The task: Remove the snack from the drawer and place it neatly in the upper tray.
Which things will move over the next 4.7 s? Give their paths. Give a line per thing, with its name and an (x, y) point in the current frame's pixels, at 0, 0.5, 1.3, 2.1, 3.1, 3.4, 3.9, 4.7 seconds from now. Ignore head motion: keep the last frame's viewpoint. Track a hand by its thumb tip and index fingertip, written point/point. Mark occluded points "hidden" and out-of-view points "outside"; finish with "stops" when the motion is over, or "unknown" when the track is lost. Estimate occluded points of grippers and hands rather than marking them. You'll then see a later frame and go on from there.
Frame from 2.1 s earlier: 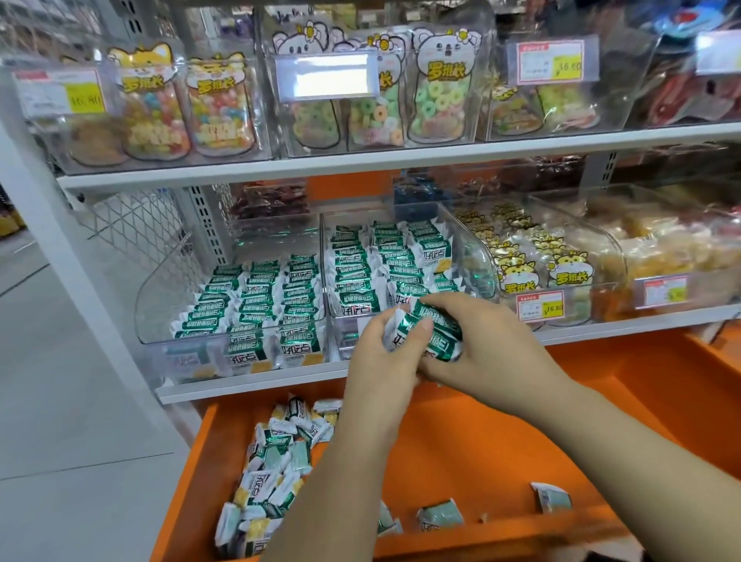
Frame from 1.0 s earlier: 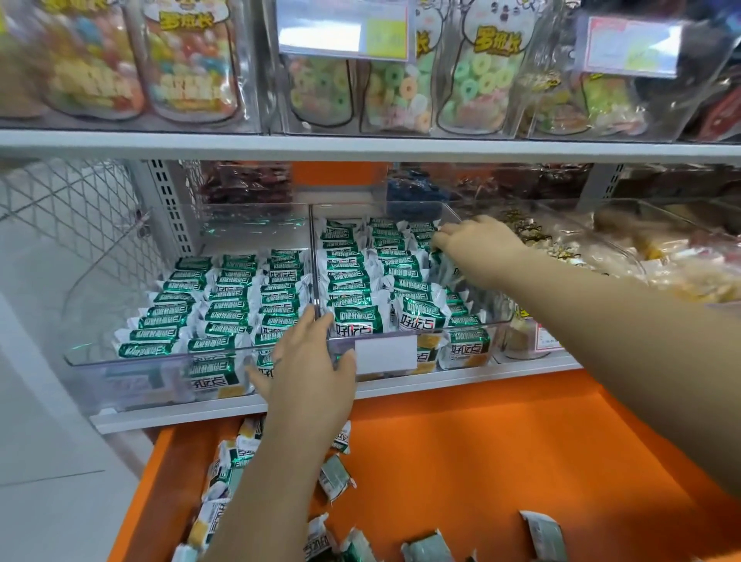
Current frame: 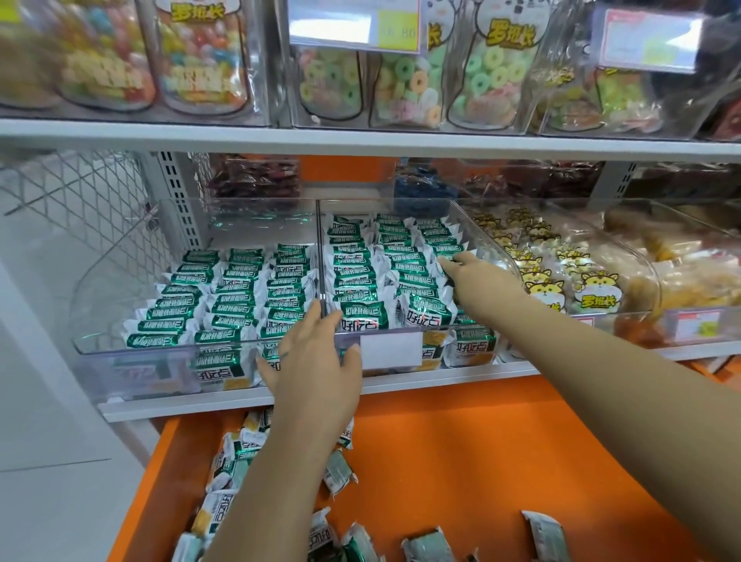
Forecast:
stack of green-white snack packets: (448, 257) (458, 271) stops
green-white snack packet: hidden outside outside (411, 485) (368, 466) (378, 474) (438, 483) (488, 454)
green-white snack packet: hidden hidden hidden hidden (431, 480) (454, 491) (543, 481) (510, 454)
left hand: (350, 336)/(335, 296) (376, 425)/(390, 416) (358, 507)/(368, 490) (419, 501)/(412, 468) (372, 471)/(365, 457) (378, 472)/(364, 454) (440, 458)/(420, 410) (506, 436)/(453, 394)
right hand: (479, 286)/(440, 247) (466, 415)/(452, 413) outside (409, 498)/(399, 476) (438, 515)/(429, 484) (439, 495)/(440, 469) (516, 471)/(507, 397) (499, 427)/(501, 376)

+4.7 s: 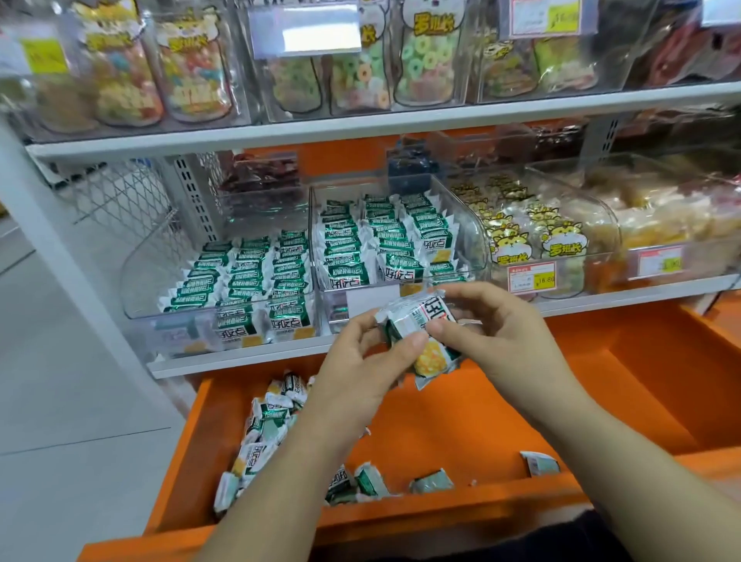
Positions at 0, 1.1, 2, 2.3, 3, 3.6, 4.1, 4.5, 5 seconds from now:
green-white snack packet: (403, 330) (438, 242) stops
green-white snack packet: (426, 336) (443, 254) stops
green-white snack packet: (457, 497) (457, 497) (457, 497) (457, 497) (456, 453) (470, 242) (451, 265) (457, 265) (457, 265)
left hand: (432, 330)/(407, 317) (381, 311)/(360, 271) (385, 347)/(372, 291) (375, 365)/(377, 304) (368, 364)/(373, 311) (372, 358)/(370, 304) (370, 358)/(369, 304) (371, 362)/(367, 306) (372, 368)/(367, 310)
right hand: (427, 325)/(431, 292) (456, 263)/(428, 227) (447, 338)/(443, 338) unknown

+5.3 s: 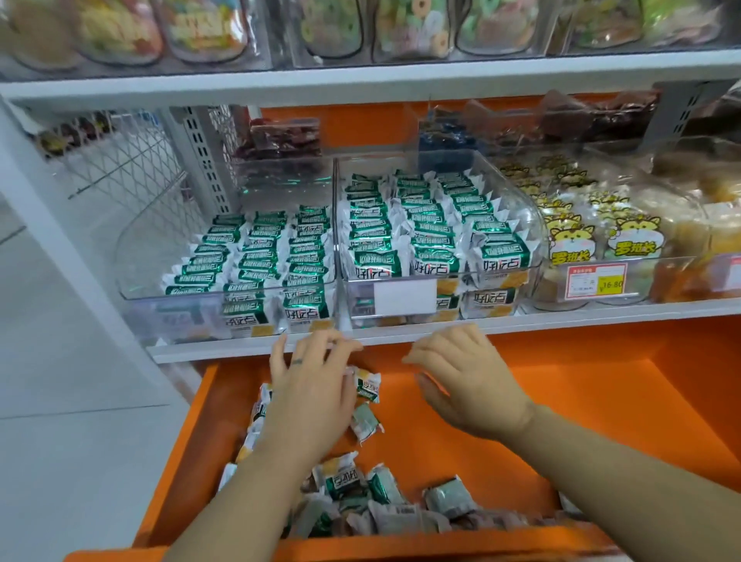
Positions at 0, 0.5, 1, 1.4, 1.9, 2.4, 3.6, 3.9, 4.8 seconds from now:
green-white snack packet: hidden hidden (381, 514) (384, 496) (334, 427) (313, 422) (305, 409) (328, 424) (294, 374)
green-white snack packet: hidden hidden hidden hidden hidden (377, 498) (385, 350) (378, 380) (350, 382)
left hand: (348, 378)/(356, 348) (289, 429)/(297, 406) (297, 423)/(310, 417) (301, 421)/(314, 413) (341, 434)/(338, 409) (313, 418)/(299, 390) (291, 379)/(280, 335) (310, 398)/(326, 407) (327, 390)/(318, 365)
right hand: (414, 365)/(406, 352) (391, 498)/(372, 461) (394, 540)/(368, 485) (388, 518)/(386, 483) (329, 436)/(343, 431) (383, 513)/(356, 474) (382, 363)/(390, 334) (377, 397)/(372, 360) (351, 378)/(377, 352)

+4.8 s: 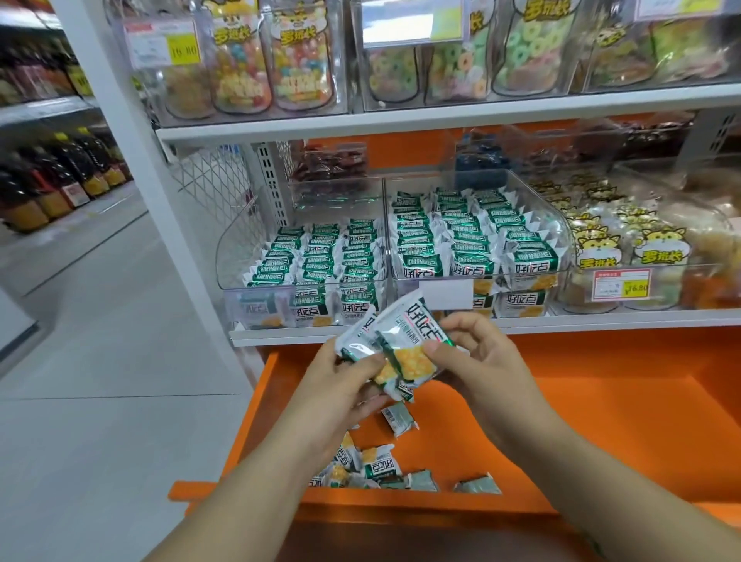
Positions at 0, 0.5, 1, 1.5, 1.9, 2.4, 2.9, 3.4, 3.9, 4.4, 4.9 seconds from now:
green-white snack packet: (361, 342) (337, 314) (293, 216) (287, 202) stops
green-white snack packet: (410, 342) (358, 320) (286, 230) (282, 214) stops
stack of green-white snack packets: hidden hidden hidden hidden hidden hidden hidden (299, 413) (318, 444) (321, 426) (285, 373)
left hand: (386, 356)/(378, 338) (365, 326)/(360, 304) (245, 267)/(237, 249) (227, 265)/(231, 244) (220, 262)/(232, 243) (221, 262)/(233, 247) (221, 284)/(222, 271) (242, 349)/(251, 334) (261, 407)/(268, 372) (259, 411)/(263, 372) (301, 408)/(299, 349)
right hand: (412, 336)/(430, 322) (358, 328)/(367, 287) (284, 239)/(296, 211) (285, 222)/(294, 197) (286, 227)/(304, 197) (298, 218)/(286, 209) (282, 237)/(274, 233) (324, 376)/(317, 375) (346, 424)/(304, 415) (328, 436)/(324, 412) (285, 394)/(289, 331)

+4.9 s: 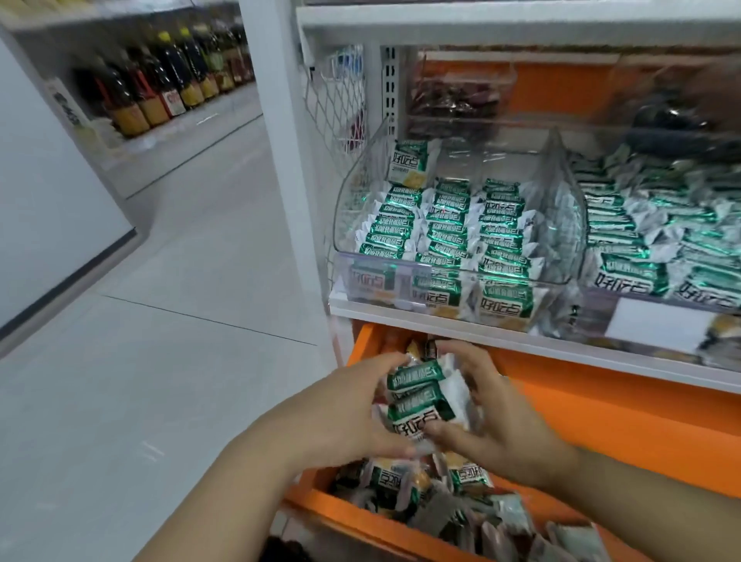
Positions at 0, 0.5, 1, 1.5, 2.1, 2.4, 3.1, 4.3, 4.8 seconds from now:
stack of green-white snack packets: (424, 397) (448, 346) (408, 204) (399, 171) (392, 179) (391, 177) (396, 182) stops
green-white snack packet: hidden hidden hidden hidden hidden hidden (378, 414) (397, 405) (405, 444)
left hand: (433, 443)/(432, 355) (453, 386)/(446, 287) (362, 256)/(330, 192) (347, 245)/(350, 208) (346, 251)/(347, 208) (342, 251)/(343, 208) (329, 344)/(342, 332) (343, 396)/(359, 360) (370, 388)/(382, 372)
right hand: (423, 429)/(434, 339) (446, 402)/(479, 264) (402, 233)/(405, 167) (397, 184)/(401, 148) (404, 179)/(390, 150) (394, 179)/(391, 151) (394, 284)/(378, 283) (397, 409)/(395, 383) (430, 433)/(426, 414)

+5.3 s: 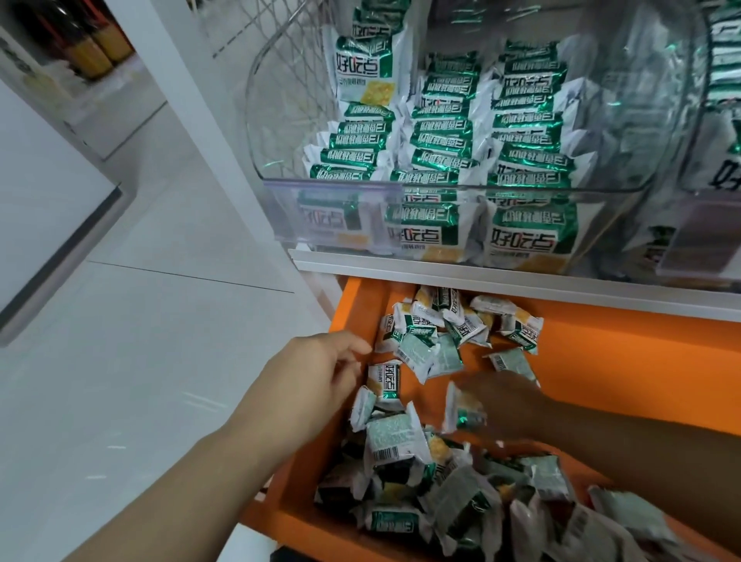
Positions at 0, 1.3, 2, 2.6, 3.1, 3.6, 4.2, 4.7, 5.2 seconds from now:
pair of green-white snack packets: (465, 410) (378, 388) (306, 323) (299, 325) (332, 325) (361, 429) hidden hidden hidden
green-white snack packet: (384, 382) hidden (386, 390) (413, 406) (458, 388) (559, 516) outside hidden hidden
left hand: (358, 359)/(374, 343) (387, 354)/(381, 355) (332, 336)/(307, 271) (326, 341)/(297, 268) (357, 341)/(322, 255) (418, 441)/(352, 273) unknown
right hand: (462, 425)/(447, 374) (387, 380)/(376, 381) (405, 379)/(374, 363) (426, 392)/(396, 368) (452, 395)/(451, 374) (542, 555)/(609, 472) unknown

